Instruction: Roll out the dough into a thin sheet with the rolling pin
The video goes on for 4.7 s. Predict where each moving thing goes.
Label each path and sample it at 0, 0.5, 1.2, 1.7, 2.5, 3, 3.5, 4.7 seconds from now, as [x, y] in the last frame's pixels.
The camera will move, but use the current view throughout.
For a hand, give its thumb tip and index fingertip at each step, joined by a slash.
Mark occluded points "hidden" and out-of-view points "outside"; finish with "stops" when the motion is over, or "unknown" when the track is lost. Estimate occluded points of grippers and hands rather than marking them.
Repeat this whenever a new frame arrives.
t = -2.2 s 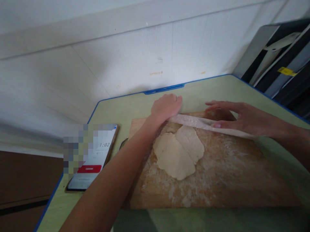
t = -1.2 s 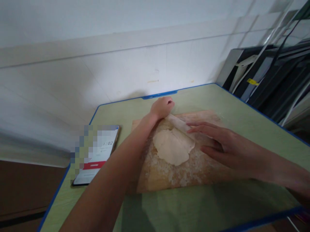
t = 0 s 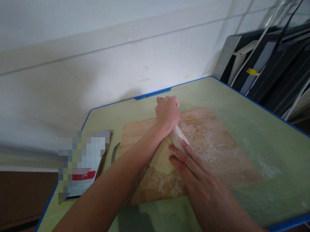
wooden rolling pin: [181, 140] [184, 140] [189, 141] [194, 146] [193, 137] [198, 138] [201, 135] [199, 134]
flattened dough: [164, 155] [164, 155] [164, 155] [164, 155] [164, 155] [168, 153] [170, 153] [183, 145]
left hand: [171, 107]/[178, 108] [175, 109]/[180, 111] [183, 110]/[183, 109] [188, 109]/[187, 106] [157, 114]/[159, 117] [170, 129]/[161, 136] [167, 138]/[159, 143] [179, 133]/[160, 134]
right hand: [193, 179]/[170, 162] [202, 179]/[175, 163] [206, 184]/[179, 167] unknown

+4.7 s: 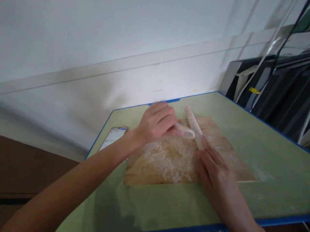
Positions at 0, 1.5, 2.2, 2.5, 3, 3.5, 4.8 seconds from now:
wooden rolling pin: [198, 133] [197, 132] [197, 132] [197, 132] [194, 132] [185, 138] [182, 126]
flattened dough: [180, 130] [179, 151] [172, 155] [172, 149] [172, 140] stops
left hand: [180, 126]/[166, 128] [189, 154]/[183, 131] [181, 148]/[184, 141] [184, 141]/[181, 131] [170, 126]/[169, 111] [181, 123]/[180, 115] [172, 131]/[167, 126]
right hand: [199, 161]/[192, 162] [201, 161]/[194, 155] [200, 161]/[193, 154] [200, 161]/[192, 153] [204, 165]/[200, 155] [213, 163]/[197, 143] [207, 129]/[195, 124]

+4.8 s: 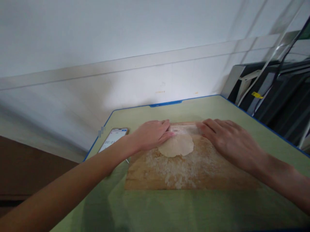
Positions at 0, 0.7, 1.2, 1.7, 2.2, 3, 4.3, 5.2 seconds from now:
wooden rolling pin: [185, 130] [179, 135] [175, 130] [172, 124] [170, 123] [190, 113] [174, 144] [168, 131]
left hand: [175, 134]/[169, 128] [173, 130]/[168, 130] [166, 120]/[162, 130] [162, 116]/[158, 124] [162, 115]/[162, 118] [174, 130]/[167, 135] [170, 154]/[164, 138] [160, 129]/[155, 129]
right hand: [211, 134]/[199, 128] [183, 136]/[182, 127] [177, 125]/[187, 129] [175, 114]/[183, 121] [173, 118]/[180, 121] [199, 119]/[203, 122] [179, 145]/[177, 131] [163, 121]/[171, 126]

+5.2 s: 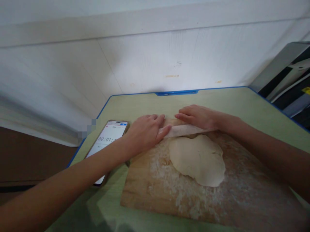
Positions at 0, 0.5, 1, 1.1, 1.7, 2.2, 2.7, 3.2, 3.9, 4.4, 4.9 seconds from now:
wooden rolling pin: [180, 130] [181, 128] [190, 129] [198, 140] [207, 144] [202, 137] [206, 132] [207, 128] [213, 149] [211, 153] [218, 151]
left hand: [171, 128]/[163, 125] [170, 123]/[165, 124] [178, 135]/[173, 121] [187, 142]/[179, 127] [203, 129]/[186, 127] [197, 115]/[182, 122] [194, 104]/[183, 114] [191, 104]/[181, 110] [190, 120]/[186, 122] [212, 117]/[199, 117] [208, 114]/[202, 112]
right hand: [175, 116]/[184, 124] [178, 108]/[186, 116] [203, 129]/[213, 127] [213, 140]/[225, 137] [218, 159]/[218, 140] [215, 149]/[210, 129] [214, 139]/[207, 126] [216, 129]/[209, 120] [226, 201]/[206, 148] [232, 194]/[231, 153] [238, 196]/[237, 150]

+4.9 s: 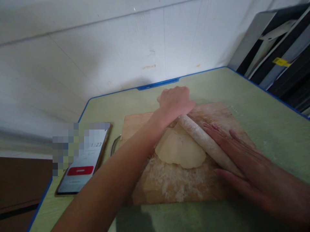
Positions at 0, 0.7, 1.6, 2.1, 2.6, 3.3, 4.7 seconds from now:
wooden rolling pin: [200, 136] [208, 134] [209, 130] [205, 132] [190, 134] [191, 116] [194, 132]
left hand: [188, 102]/[184, 100] [188, 93]/[189, 91] [193, 89]/[195, 86] [184, 100]/[184, 99] [175, 122]/[166, 116] [178, 95]/[170, 102] [182, 110]/[175, 109]
right hand: [218, 174]/[210, 132] [222, 169]/[217, 131] unknown

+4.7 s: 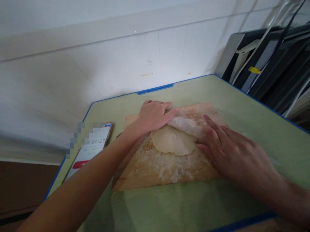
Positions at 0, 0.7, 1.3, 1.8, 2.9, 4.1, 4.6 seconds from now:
wooden rolling pin: [186, 126] [192, 120] [193, 117] [187, 122] [177, 128] [178, 151] [178, 162]
left hand: [176, 109]/[170, 109] [183, 94]/[176, 94] [184, 95]/[176, 100] [170, 124]/[170, 116] unknown
right hand: [200, 145]/[202, 128] [203, 128]/[197, 114] [203, 124]/[198, 111] [205, 126]/[201, 117] [188, 130]/[180, 118] [192, 180]/[196, 139] [194, 185]/[195, 150]

